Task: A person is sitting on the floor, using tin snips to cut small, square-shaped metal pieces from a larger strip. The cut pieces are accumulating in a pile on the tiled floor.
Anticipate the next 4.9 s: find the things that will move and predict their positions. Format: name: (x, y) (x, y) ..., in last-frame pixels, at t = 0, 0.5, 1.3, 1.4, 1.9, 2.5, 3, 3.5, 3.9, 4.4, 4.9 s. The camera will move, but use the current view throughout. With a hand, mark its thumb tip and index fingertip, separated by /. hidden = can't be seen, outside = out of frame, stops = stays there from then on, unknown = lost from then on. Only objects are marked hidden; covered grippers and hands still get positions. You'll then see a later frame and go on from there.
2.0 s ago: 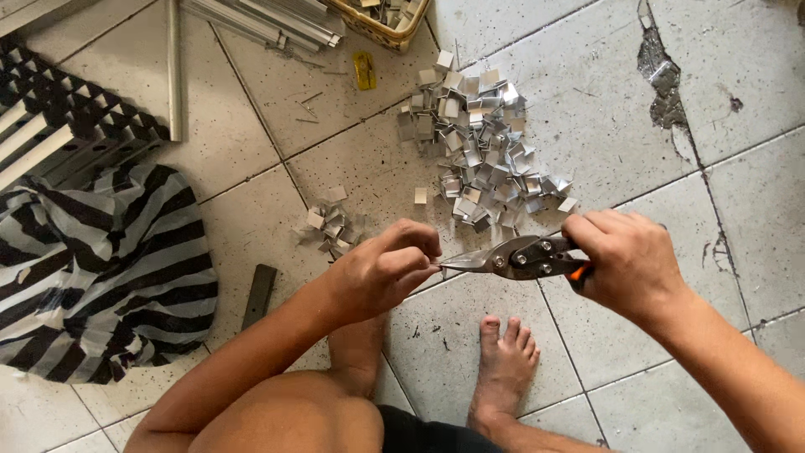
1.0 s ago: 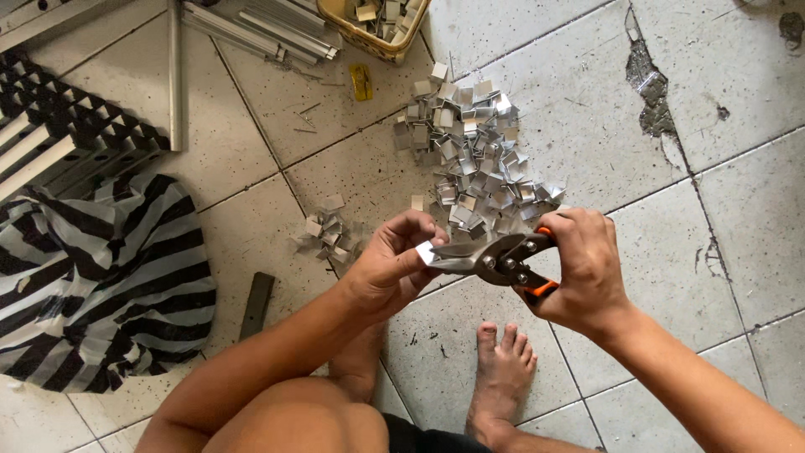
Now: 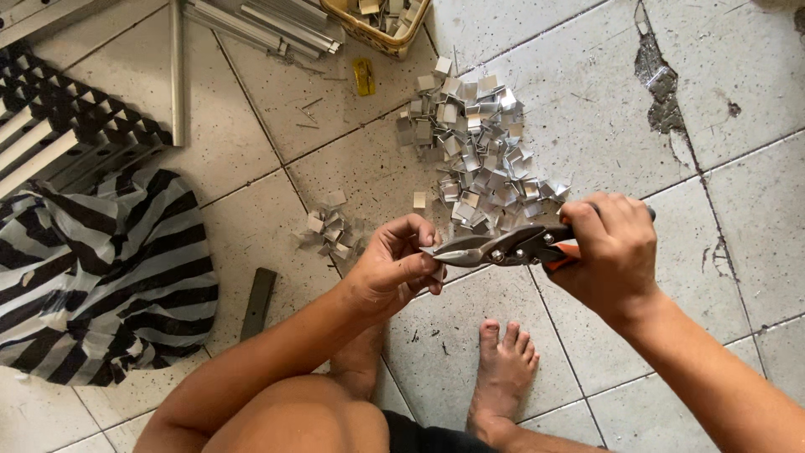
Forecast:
tin snips with black and orange handles: (516, 248) (516, 251) (571, 209) (612, 189) (504, 263) (501, 269) (509, 259) (507, 258) (509, 245) (500, 259) (531, 244)
small aluminium angle piece: (430, 250) (433, 260) (440, 303) (427, 271) (423, 263) (420, 271) (410, 252) (410, 254) (418, 268) (406, 261) hidden
left hand: (434, 257)/(426, 242) (436, 271)/(423, 251) (441, 308)/(440, 286) (431, 277)/(423, 259) (421, 274)/(424, 255) (427, 282)/(429, 261) (414, 252)/(405, 223) (409, 256)/(405, 229) (420, 274)/(413, 243) (407, 261)/(396, 246) (365, 223)/(359, 197)
right hand: (558, 236)/(565, 222) (550, 251)/(566, 205) (545, 233)/(604, 188) (572, 219)/(647, 162) (533, 278)/(544, 226) (541, 271)/(533, 243) (562, 284)/(555, 226) (568, 290)/(561, 231) (567, 288)/(568, 232) (551, 293)/(552, 236) (554, 278)/(570, 228)

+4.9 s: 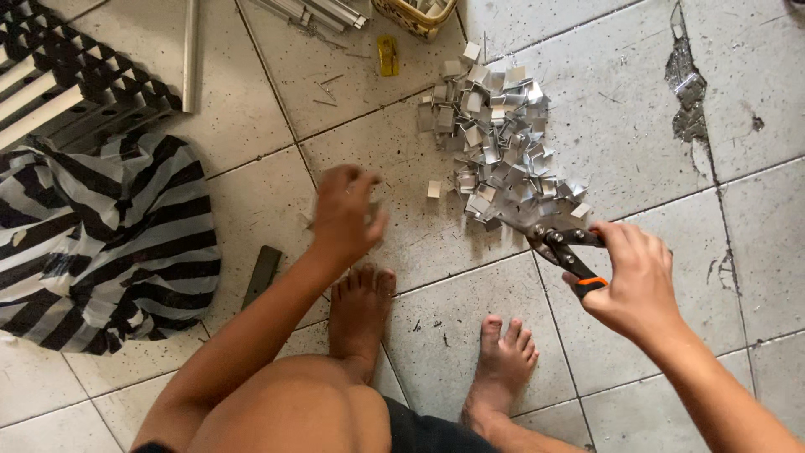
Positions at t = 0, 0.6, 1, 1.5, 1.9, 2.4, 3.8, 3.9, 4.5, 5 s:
tin snips with black and orange handles: (548, 243) (520, 243) (501, 240) (498, 252) (521, 239) (537, 244) (515, 242) (513, 246) (507, 255) (506, 257)
small aluminium angle piece: (434, 189) (440, 188) (457, 213) (430, 233) (415, 250) hidden hidden hidden hidden hidden
small aluminium angle piece: hidden hidden hidden hidden hidden hidden (403, 199) (406, 200) (428, 214) (443, 224)
left hand: (380, 208)/(377, 180) (441, 202)/(442, 190) (459, 216)/(455, 204) (431, 228)/(427, 230) (417, 246)/(410, 249) (399, 149)/(390, 137) (401, 218)/(416, 168) (405, 216)/(416, 171) (426, 209)/(428, 195) (440, 227)/(435, 206)
right hand: (569, 279)/(589, 229) (537, 279)/(545, 241) (525, 276)/(541, 220) (541, 258)/(541, 237) (572, 246)/(563, 227) (582, 284)/(575, 242) (527, 277)/(542, 245) (523, 280)/(539, 248) (522, 283)/(538, 250) (517, 284)/(536, 248)

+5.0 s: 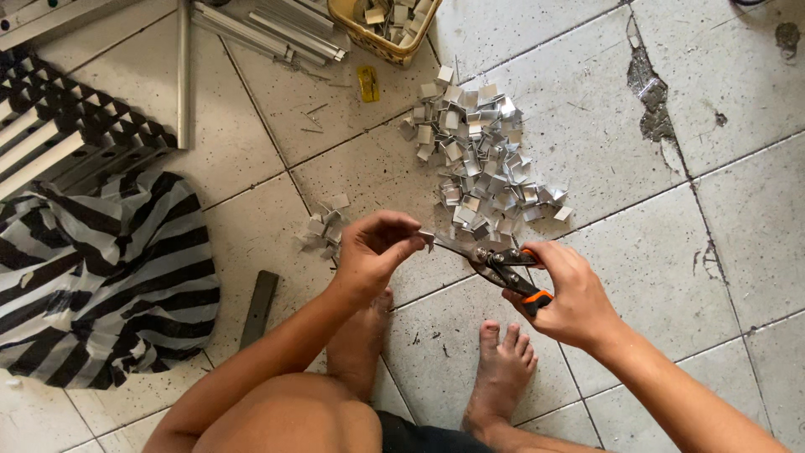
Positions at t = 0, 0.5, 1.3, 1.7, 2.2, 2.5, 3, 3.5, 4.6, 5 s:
tin snips with black and orange handles: (491, 264) (491, 270) (517, 252) (509, 254) (498, 251) (480, 262) (503, 254) (509, 250) (498, 266) (522, 239)
small aluminium angle piece: (426, 238) (425, 257) hidden hidden hidden hidden hidden hidden hidden hidden
small aluminium angle piece: hidden hidden hidden hidden (420, 228) (415, 247) (402, 248) hidden hidden hidden
small aluminium angle piece: hidden hidden hidden hidden hidden hidden hidden hidden (419, 257) (361, 246)
left hand: (424, 240)/(418, 221) (424, 253)/(419, 246) (361, 248)/(362, 228) (419, 160)/(418, 155) (415, 232)/(421, 220) (415, 246)/(396, 237) (403, 248)/(394, 237) (397, 137)/(389, 113) (425, 258)/(422, 225) (354, 243)/(351, 233)
right hand: (503, 290)/(517, 253) (510, 297)/(517, 255) (523, 276)/(540, 264) (513, 277)/(532, 267) (504, 274)/(521, 252) (490, 288)/(505, 248) (519, 266)/(524, 252) (505, 278)/(528, 264) (531, 274)/(537, 251) (537, 270)/(558, 255)

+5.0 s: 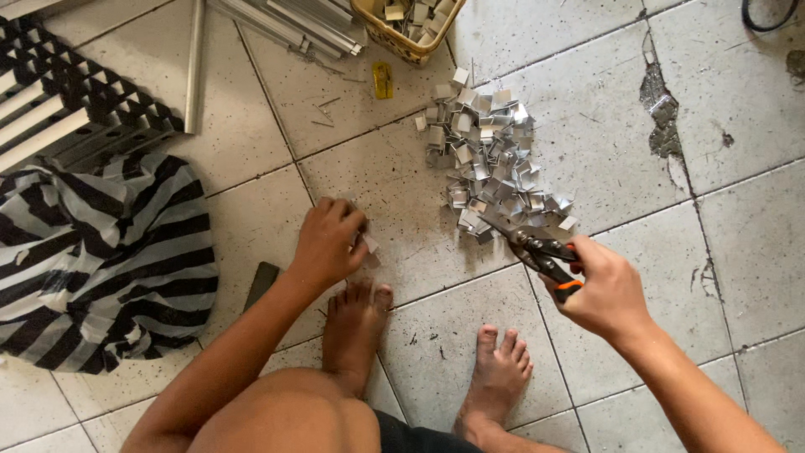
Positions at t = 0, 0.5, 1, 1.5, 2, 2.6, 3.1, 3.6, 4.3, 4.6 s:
tin snips with black and orange handles: (531, 245) (524, 254) (509, 257) (502, 268) (505, 270) (517, 263) (530, 255) (520, 265) (496, 252) (492, 252)
small aluminium angle piece: hidden hidden (426, 242) (435, 250) (438, 258) hidden hidden hidden hidden hidden
small aluminium angle piece: hidden hidden hidden hidden hidden hidden hidden (409, 190) (420, 229) (425, 236)
left hand: (361, 239)/(359, 229) (437, 210)/(435, 204) (427, 240)/(439, 234) (433, 246)/(427, 215) (436, 254)/(431, 229) (370, 236)/(374, 216) (429, 161)/(432, 158) (405, 198)/(419, 183) (432, 236)/(427, 225) (439, 241)/(432, 230)
right hand: (544, 278)/(566, 263) (538, 286)/(561, 269) (535, 288)/(548, 262) (530, 292)/(538, 261) (535, 286)/(539, 255) (565, 284)/(551, 249) (537, 297)/(550, 275) (534, 306)/(540, 279) (509, 281)/(530, 235) (509, 280)/(528, 234)

